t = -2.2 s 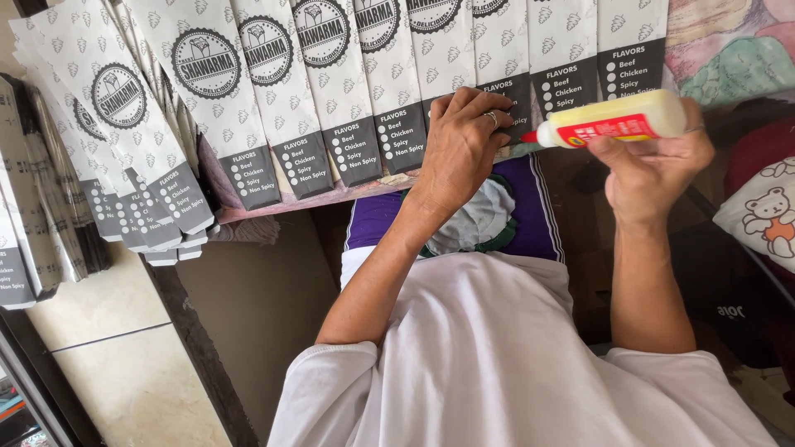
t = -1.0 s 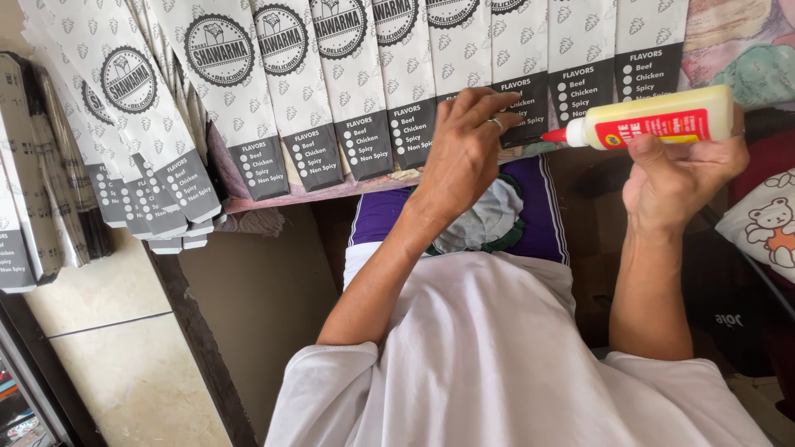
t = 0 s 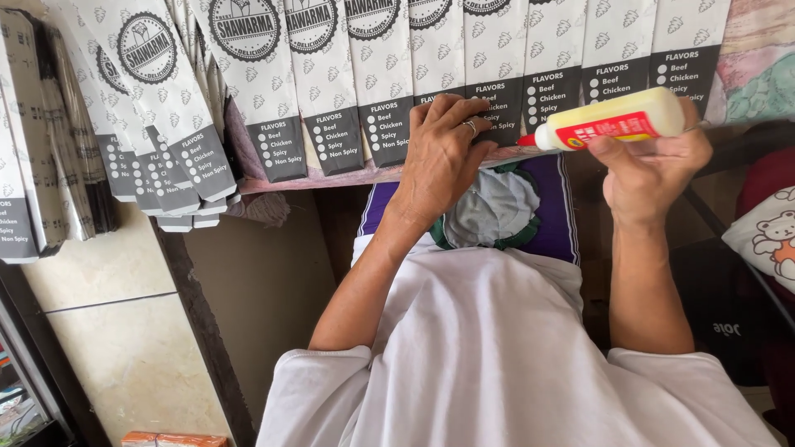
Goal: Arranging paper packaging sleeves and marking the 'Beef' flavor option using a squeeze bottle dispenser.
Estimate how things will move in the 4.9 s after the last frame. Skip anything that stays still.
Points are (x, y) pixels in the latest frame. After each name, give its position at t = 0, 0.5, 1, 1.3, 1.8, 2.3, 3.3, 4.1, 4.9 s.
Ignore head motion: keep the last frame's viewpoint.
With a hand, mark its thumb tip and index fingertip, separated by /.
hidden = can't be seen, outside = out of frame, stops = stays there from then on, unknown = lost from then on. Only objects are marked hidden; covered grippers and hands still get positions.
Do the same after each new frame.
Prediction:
white glue squeeze bottle with red label and nozzle: (609, 123) (548, 134) (605, 124) (524, 130) (522, 128) (490, 136) (440, 136) (432, 140) (398, 131)
left hand: (494, 144)/(489, 129) (467, 132)/(489, 124) (436, 128)/(440, 124) (433, 162)/(428, 135) (442, 161)/(429, 134) (416, 137)/(428, 135) (383, 180)/(375, 152) (363, 151)/(375, 147) (334, 172)/(325, 155)
right hand: (592, 133)/(632, 109) (537, 145)/(573, 122) (592, 136)/(632, 107) (514, 142)/(545, 118) (509, 141)/(537, 113) (479, 149)/(510, 125) (431, 153)/(458, 125) (421, 154)/(448, 129) (392, 149)/(415, 122)

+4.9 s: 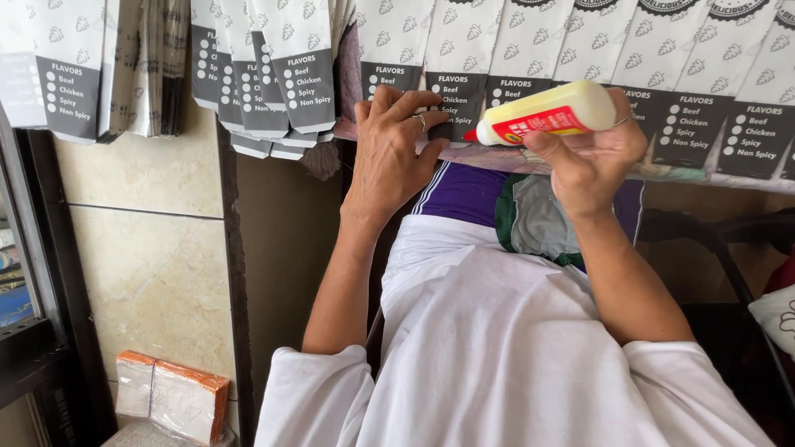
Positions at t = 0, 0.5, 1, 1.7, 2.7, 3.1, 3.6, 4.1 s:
white glue squeeze bottle with red label and nozzle: (544, 114) (519, 120) (533, 125) (566, 121) (415, 103) (442, 106) (440, 112) (438, 104)
left hand: (446, 140)/(447, 119) (446, 148)/(444, 119) (438, 133)/(447, 120) (403, 112)/(425, 104) (370, 138)/(371, 105) (372, 132)/(375, 107) (352, 127)/(373, 105) (351, 119)/(377, 105)
right hand: (532, 131)/(566, 110) (507, 134)/(540, 107) (521, 138)/(558, 117) (559, 132)/(595, 100) (416, 118)/(442, 91) (444, 120)/(473, 91) (438, 127)/(468, 100) (433, 124)/(460, 93)

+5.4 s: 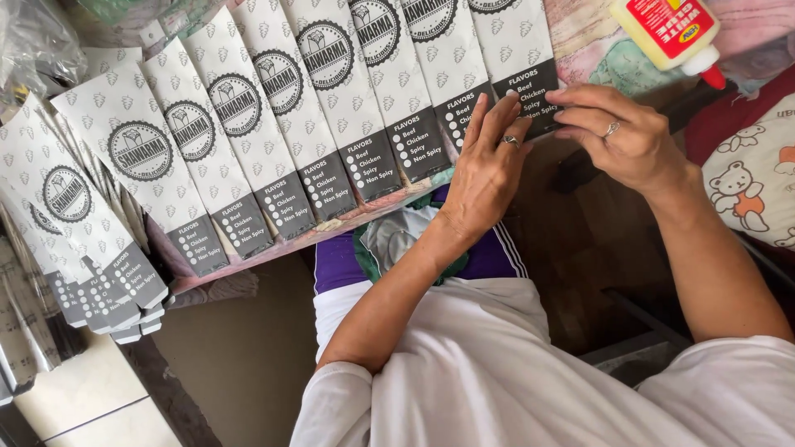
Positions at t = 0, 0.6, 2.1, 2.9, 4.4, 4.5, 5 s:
left hand: (525, 139)/(525, 122) (518, 130)/(522, 133) (524, 120)/(516, 110) (502, 145)/(522, 109) (467, 153)/(455, 143) (465, 154)/(454, 142) (483, 149)/(459, 129)
right hand: (555, 123)/(557, 116) (551, 109)/(563, 114) (552, 103)/(564, 105) (575, 107)/(564, 104) (478, 141)/(508, 129) (482, 137)/(510, 128) (496, 123)/(508, 128)

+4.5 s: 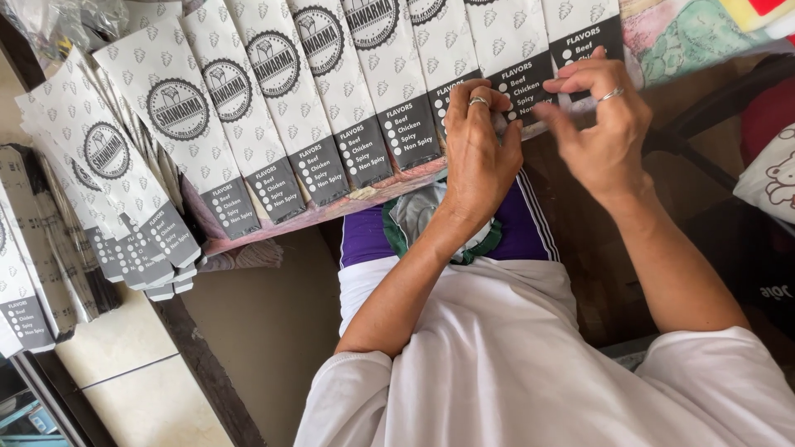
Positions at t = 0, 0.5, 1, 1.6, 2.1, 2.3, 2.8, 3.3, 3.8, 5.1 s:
left hand: (511, 122)/(502, 108) (530, 118)/(506, 95) (507, 119)/(505, 95) (463, 157)/(465, 144) (459, 156)/(454, 151) (459, 155)/(453, 154) (453, 144)/(442, 140) (467, 133)/(447, 120) (444, 147)/(439, 127) (404, 167)/(402, 173)
right hand: (535, 101)/(567, 91) (550, 87)/(565, 92) (552, 84)/(562, 89) (511, 116)/(518, 100) (484, 144)/(488, 137) (486, 140)/(490, 139) (484, 122)/(491, 122) (484, 113)/(488, 114) (464, 123)/(484, 115) (425, 155)/(437, 160)

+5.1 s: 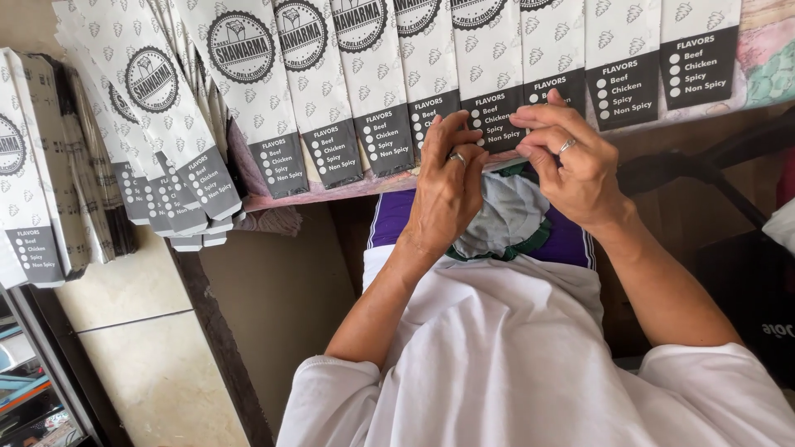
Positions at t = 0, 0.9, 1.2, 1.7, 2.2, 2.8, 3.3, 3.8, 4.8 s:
left hand: (484, 149)/(478, 156) (501, 139)/(474, 137) (485, 145)/(473, 140) (469, 158)/(464, 152) (426, 171)/(426, 163) (427, 158)/(422, 165) (428, 162)/(413, 159) (440, 155)/(416, 153) (426, 155)/(420, 149)
right hand: (515, 139)/(524, 147) (513, 125)/(520, 115) (513, 125)/(521, 117) (510, 127)/(508, 116) (448, 161)/(450, 152) (449, 147)/(464, 156) (446, 146)/(456, 141) (451, 148)/(455, 146) (448, 147)/(451, 149)

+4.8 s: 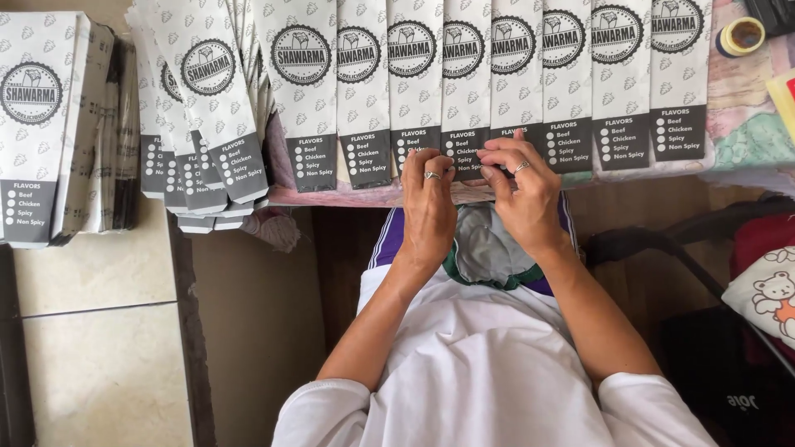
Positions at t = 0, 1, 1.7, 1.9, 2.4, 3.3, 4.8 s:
left hand: (452, 171)/(448, 165) (407, 187)/(404, 178) (403, 175)/(392, 178) (395, 177)/(390, 175) (410, 173)/(394, 159) (401, 171)/(399, 161) (355, 182)/(341, 185)
right hand: (480, 161)/(482, 162) (426, 183)/(428, 178) (431, 170)/(437, 175) (423, 171)/(431, 164) (430, 175)/(433, 167) (428, 171)/(430, 162) (380, 176)/(385, 183)

